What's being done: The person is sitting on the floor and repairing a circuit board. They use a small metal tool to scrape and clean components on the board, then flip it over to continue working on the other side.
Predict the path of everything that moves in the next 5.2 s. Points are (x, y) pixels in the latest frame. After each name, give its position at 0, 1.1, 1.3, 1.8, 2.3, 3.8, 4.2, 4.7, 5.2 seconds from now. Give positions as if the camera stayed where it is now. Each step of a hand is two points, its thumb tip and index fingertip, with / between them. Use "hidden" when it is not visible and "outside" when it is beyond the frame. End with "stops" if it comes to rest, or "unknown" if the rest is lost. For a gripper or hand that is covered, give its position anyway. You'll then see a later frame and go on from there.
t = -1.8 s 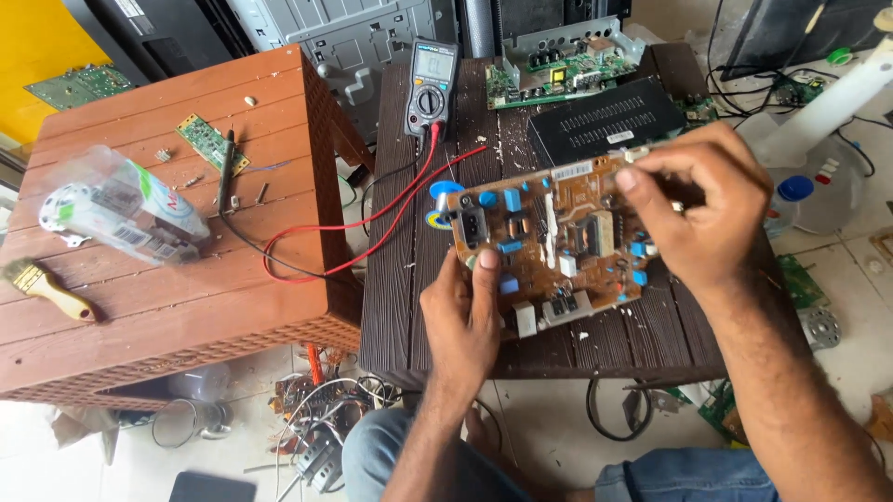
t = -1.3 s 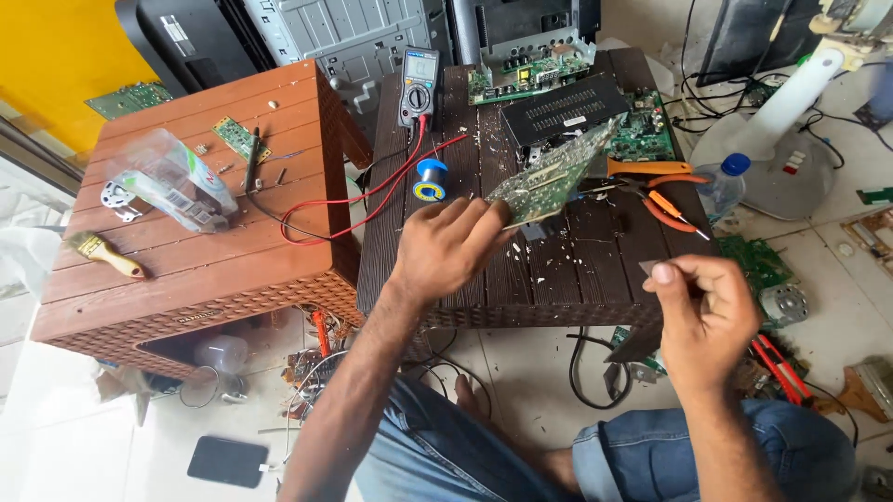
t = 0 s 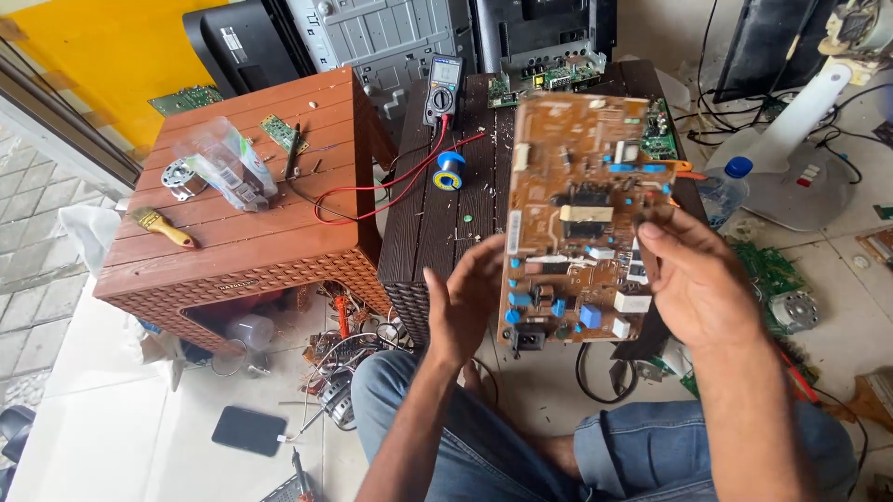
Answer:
brown circuit board: (580, 220) (550, 205) stops
small metal scraper blade: hidden (593, 214) (590, 212) (576, 222) (564, 219) (565, 231) (565, 231) (564, 229) (570, 223)
left hand: (424, 270)/(507, 238) (486, 208)/(508, 208) (486, 200)/(505, 206) (488, 199)/(509, 204) (484, 195)/(506, 204) (486, 201)/(508, 208) (486, 202)/(513, 208) (489, 206)/(520, 208) (490, 205)/(513, 208)
right hand: (653, 238)/(644, 215) (602, 217)/(602, 207) (603, 216)/(603, 208) (586, 221)/(585, 216) (577, 220)/(575, 215) (575, 233)/(578, 233) (573, 234)/(576, 234) (571, 235)/(576, 234) (584, 229)/(584, 222)

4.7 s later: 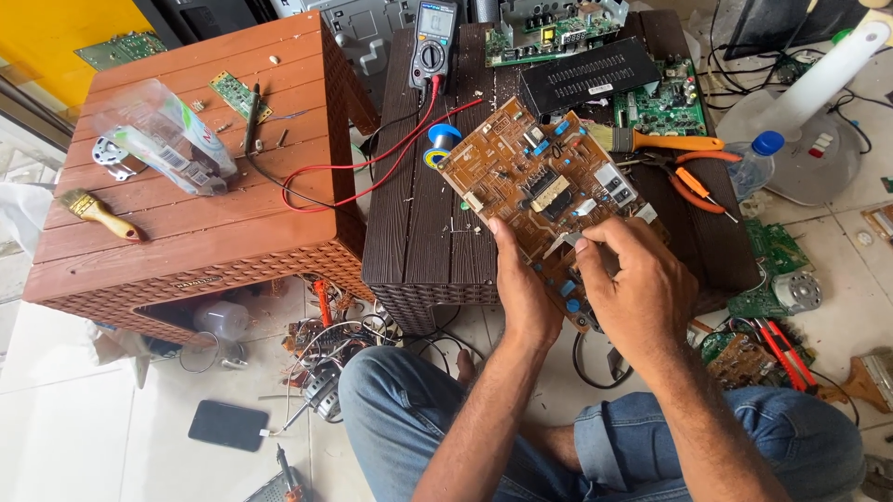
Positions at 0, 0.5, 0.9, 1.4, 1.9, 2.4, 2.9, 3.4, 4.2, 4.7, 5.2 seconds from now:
left hand: (487, 213)/(520, 206) (488, 213)/(512, 206) (486, 208)/(507, 205) (489, 204)/(504, 202) (488, 207)/(509, 203) (485, 205)/(508, 207) stops

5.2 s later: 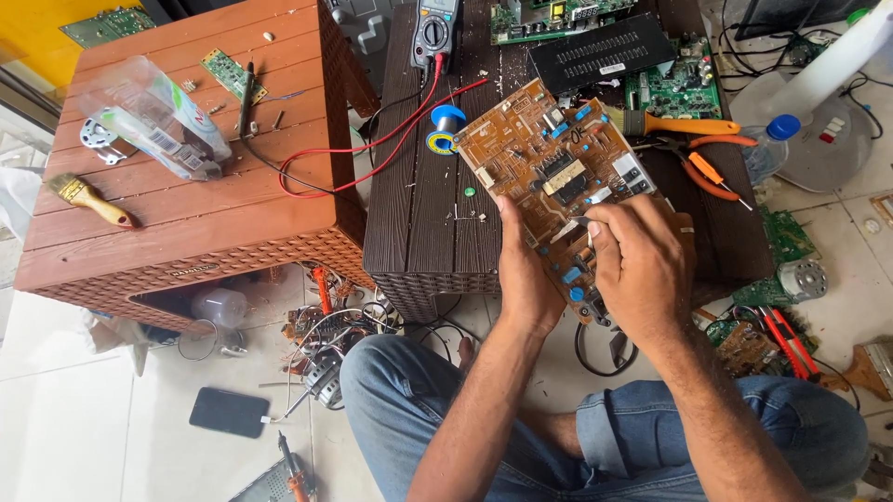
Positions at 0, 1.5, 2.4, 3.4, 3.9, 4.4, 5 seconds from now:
brown circuit board: (564, 188) (577, 112) (573, 120) stops
small metal scraper blade: (582, 220) (574, 143) (576, 148) (574, 148) (572, 151) stops
left hand: (495, 190)/(512, 192) (513, 77)/(518, 96) (503, 103)/(540, 102) (505, 69)/(512, 98) (500, 67)/(507, 98) (501, 72)/(506, 98) (497, 103)/(524, 102)
right hand: (598, 219)/(590, 218) (587, 143)/(579, 143) (590, 149)/(580, 148) (588, 149)/(581, 149) (585, 150)/(581, 150) (586, 152)/(578, 151) (581, 152)/(571, 152)

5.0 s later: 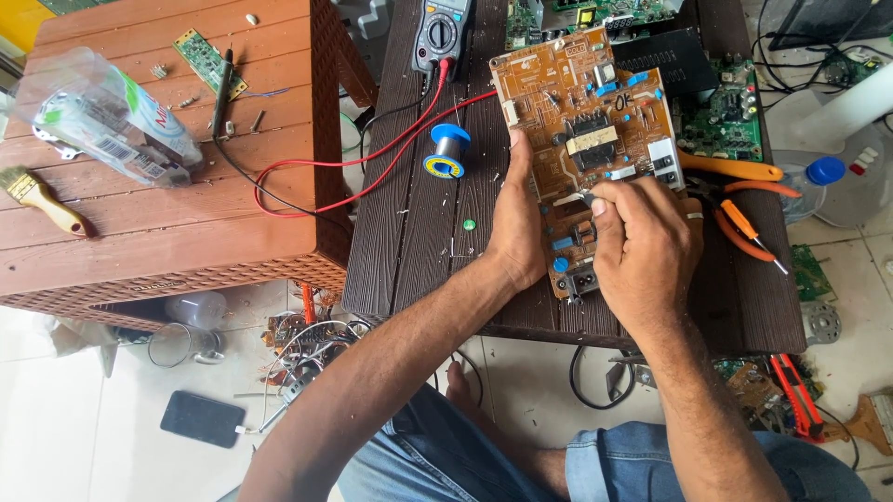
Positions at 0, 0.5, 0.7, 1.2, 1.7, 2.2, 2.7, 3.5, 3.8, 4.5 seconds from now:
small metal scraper blade: (587, 197) (584, 197) (578, 203) (605, 193) (596, 196) (589, 201) (595, 196) (579, 197) (578, 199) (572, 201)
left hand: (510, 142)/(541, 130) (519, 117)/(523, 126) (522, 117)/(521, 126) (526, 120)/(522, 120) (525, 120)/(522, 121) (528, 118)/(520, 122) (526, 115)/(524, 124) (520, 122)/(522, 129) stops
right hand: (605, 198)/(593, 195) (601, 199)/(590, 197) (597, 201)/(586, 198) (625, 196)/(614, 188) (611, 195)/(607, 193) (607, 200)/(598, 196) (613, 199)/(602, 190) (597, 194)/(585, 191) (596, 195)/(585, 193) (587, 195)/(574, 195)

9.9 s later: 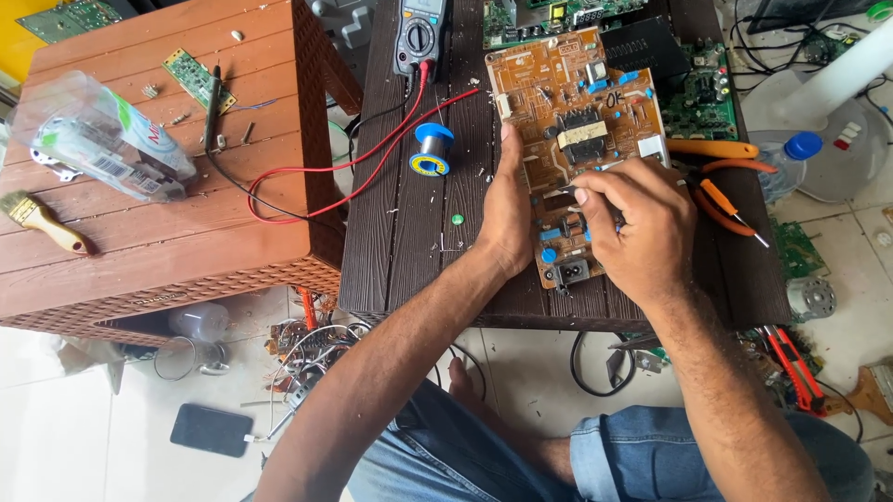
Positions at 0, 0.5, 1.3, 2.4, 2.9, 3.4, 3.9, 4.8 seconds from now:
small metal scraper blade: (569, 190) (570, 187) (569, 187) (574, 188) (568, 194) (573, 187) (589, 182) (584, 183)
right hand: (585, 186)/(577, 184) (587, 184)/(578, 183) (586, 183)/(576, 184) (591, 183)/(582, 183) (582, 189)/(573, 189) (593, 184)/(583, 185) (607, 178)/(601, 179) (602, 179)/(593, 180)

